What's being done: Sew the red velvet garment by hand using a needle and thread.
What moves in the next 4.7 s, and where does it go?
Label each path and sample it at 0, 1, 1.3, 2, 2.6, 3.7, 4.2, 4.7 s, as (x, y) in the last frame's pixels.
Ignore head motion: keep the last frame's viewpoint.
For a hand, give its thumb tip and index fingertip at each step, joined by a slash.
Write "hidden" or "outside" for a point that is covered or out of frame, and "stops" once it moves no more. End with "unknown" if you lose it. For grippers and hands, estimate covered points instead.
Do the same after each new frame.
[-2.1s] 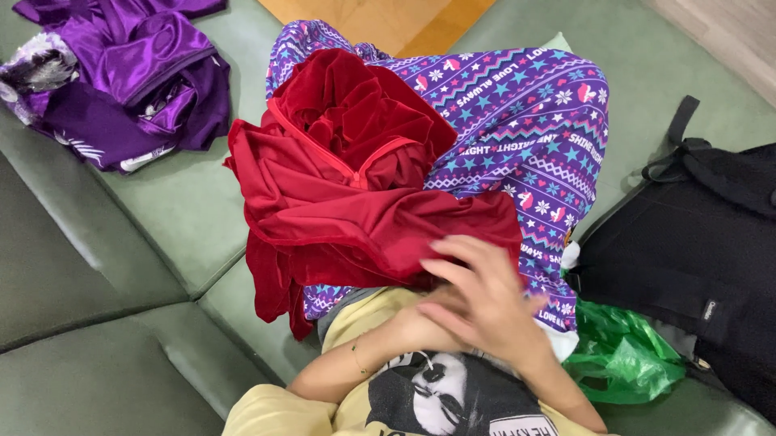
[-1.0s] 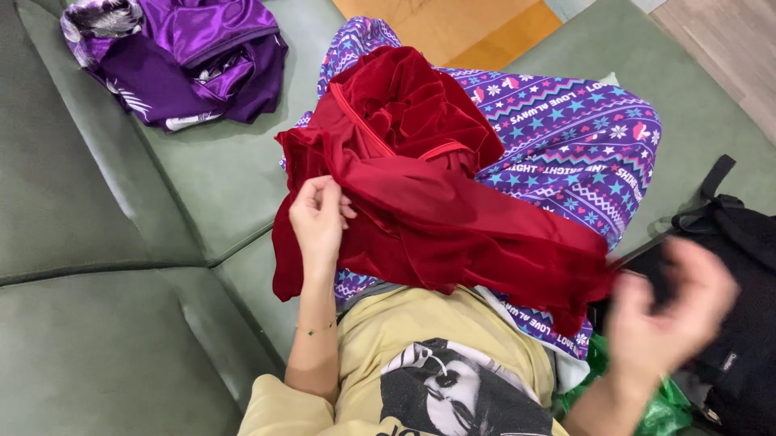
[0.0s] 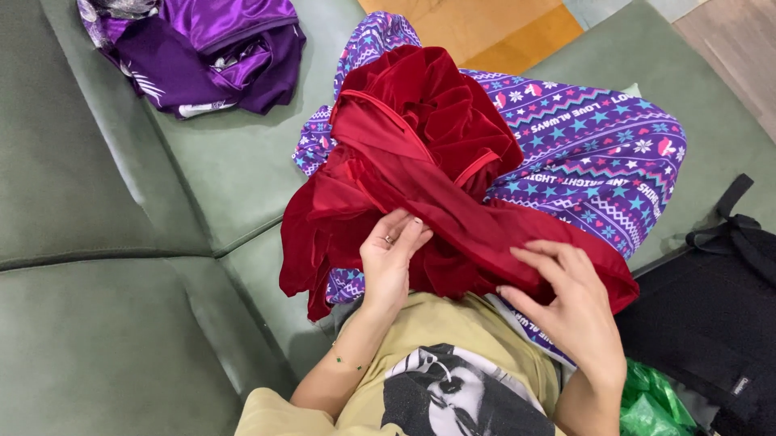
red velvet garment: (418, 194) (398, 173) (394, 167) (399, 170) (408, 175) (380, 172) stops
left hand: (416, 224)/(408, 213) (373, 232)/(361, 240) (353, 246)/(349, 243) (340, 244)/(339, 236) (342, 231)/(329, 233) (366, 226)/(347, 218) (368, 224)/(344, 214) (369, 223)/(346, 210)
right hand: (503, 292)/(512, 251) (435, 172)/(431, 169) (425, 248)/(417, 249) (445, 215)/(449, 223) (437, 227)/(430, 229) (393, 232)/(386, 223) (391, 230)/(382, 222) (393, 225)/(382, 219)

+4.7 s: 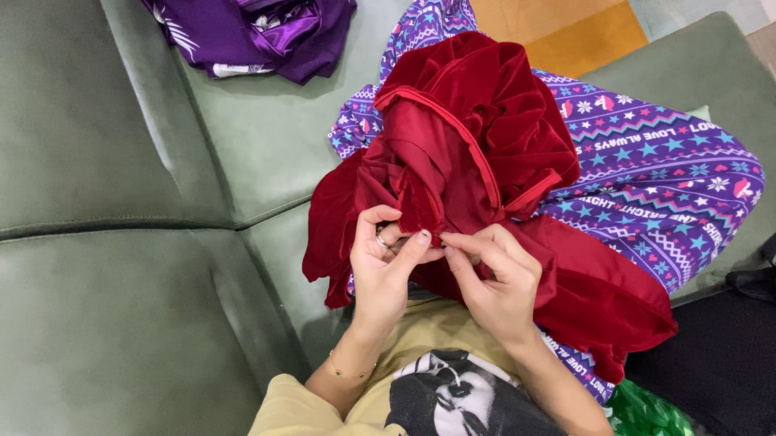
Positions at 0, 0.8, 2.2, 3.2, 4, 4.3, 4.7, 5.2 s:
red velvet garment: (461, 194) (464, 192) (464, 193) (468, 190) (480, 194) (486, 197) (492, 201) (500, 198)
left hand: (423, 233)/(397, 214) (428, 238)/(395, 218) (427, 232)/(394, 213) (448, 240)/(419, 222) (469, 234)/(469, 220) (448, 233)/(449, 229) (419, 231)/(419, 224) (427, 229)/(426, 223)
right hand: (452, 242)/(444, 235) (431, 235)/(436, 224) (454, 243)/(451, 233) (463, 234)/(462, 232) (636, 391)/(613, 387) (591, 313)/(572, 298) (637, 306)/(627, 304) (722, 321)/(739, 307)

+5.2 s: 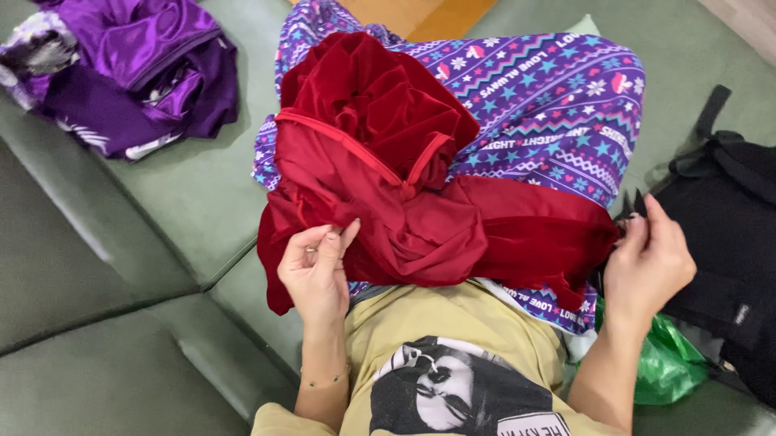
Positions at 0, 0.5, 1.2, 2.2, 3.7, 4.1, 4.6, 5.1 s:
sewing needle with red thread: hidden hidden hidden (433, 237) (459, 224) (460, 220) (424, 199) (409, 199)
black and yellow thread snips: (633, 210) (368, 231) (372, 221) hidden hidden hidden hidden hidden
left hand: (331, 236)/(328, 230) (337, 237)/(334, 233) (341, 237)/(340, 234) (431, 239)/(436, 231) (456, 222)/(465, 225) (455, 210)/(459, 214) (420, 193)/(426, 198) (405, 194)/(413, 194)
right hand: (638, 217)/(646, 199) (357, 235)/(370, 223) (366, 221)/(376, 219) (511, 301)/(512, 295) (460, 218)/(460, 217) (459, 218)/(473, 232) (448, 231)/(462, 247) (414, 226)/(414, 221)

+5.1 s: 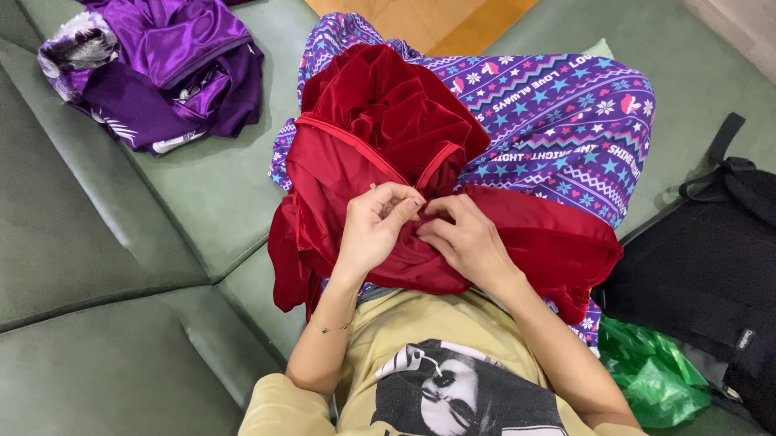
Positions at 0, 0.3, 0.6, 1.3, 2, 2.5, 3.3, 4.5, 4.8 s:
red velvet garment: (395, 188) (395, 188) (395, 188) (393, 187) (401, 190) (409, 193) (413, 185) stops
sewing needle with red thread: (421, 203) (400, 182) (388, 186) (378, 193) (476, 223) (737, 263) (588, 219) (528, 265) (546, 261)
left hand: (417, 198)/(425, 198) (389, 183)/(402, 164) (383, 188)/(390, 170) (371, 193)/(379, 181) (472, 220)/(476, 217) (540, 235)/(548, 219) (420, 48)/(425, 22) (522, 232)/(506, 190) (507, 223)/(506, 203)
right hand: (424, 230)/(425, 226) (449, 223)/(447, 219) (439, 257)/(438, 253) (409, 186)/(411, 189) (478, 214)/(479, 216) (760, 265)/(763, 277) (601, 223)/(599, 225) (509, 267)/(532, 265) (542, 255)/(557, 266)

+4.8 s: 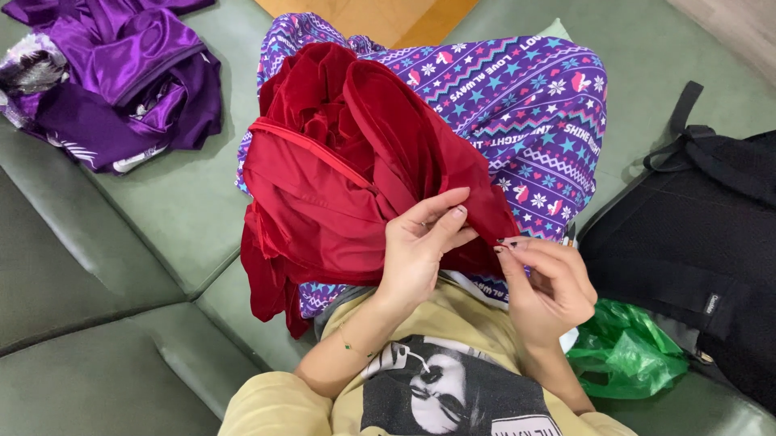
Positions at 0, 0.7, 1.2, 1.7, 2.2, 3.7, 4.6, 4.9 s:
sewing needle with red thread: (502, 245) (500, 252) (497, 256) (493, 251) (490, 251) (484, 252) (488, 246) (484, 240)
left hand: (463, 211)/(461, 190) (458, 214)/(464, 200) (477, 229)/(456, 181) (477, 237)/(456, 192) (475, 235)/(459, 189) (474, 229)/(424, 164) (484, 244)/(429, 162) (478, 236)/(430, 166)
right hand: (498, 239)/(512, 249) (501, 250)/(514, 257) (498, 253)/(511, 256) (494, 250)/(509, 243) (494, 251)/(502, 249) (480, 251)/(501, 247) (488, 245)/(490, 251) (481, 238)/(484, 244)

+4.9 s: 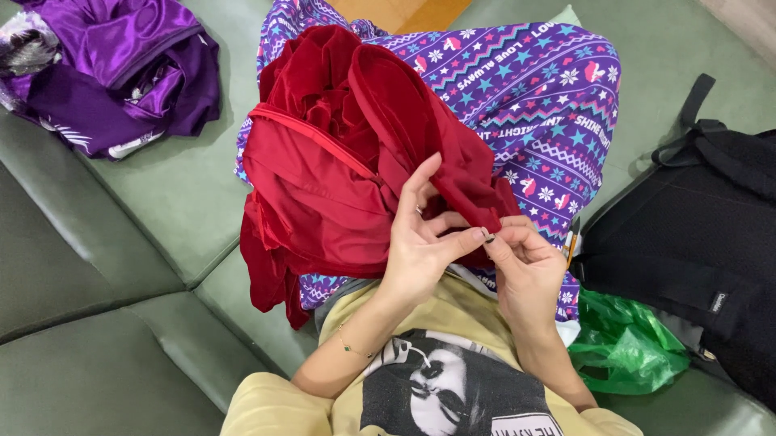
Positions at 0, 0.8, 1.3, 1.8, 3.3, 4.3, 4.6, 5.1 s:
sewing needle with red thread: (489, 236) (479, 232) (485, 242) (523, 252) (479, 252) (478, 264) stops
left hand: (484, 233)/(435, 159) (470, 229)/(430, 200) (470, 232)/(461, 214) (454, 230)/(449, 200) (465, 238)/(451, 208) (466, 260)/(460, 227) stops
right hand: (485, 234)/(488, 239) (477, 233)/(482, 238) (489, 239)/(493, 240) (532, 253)/(540, 243) (489, 254)/(486, 247) (489, 262)/(490, 262) stops

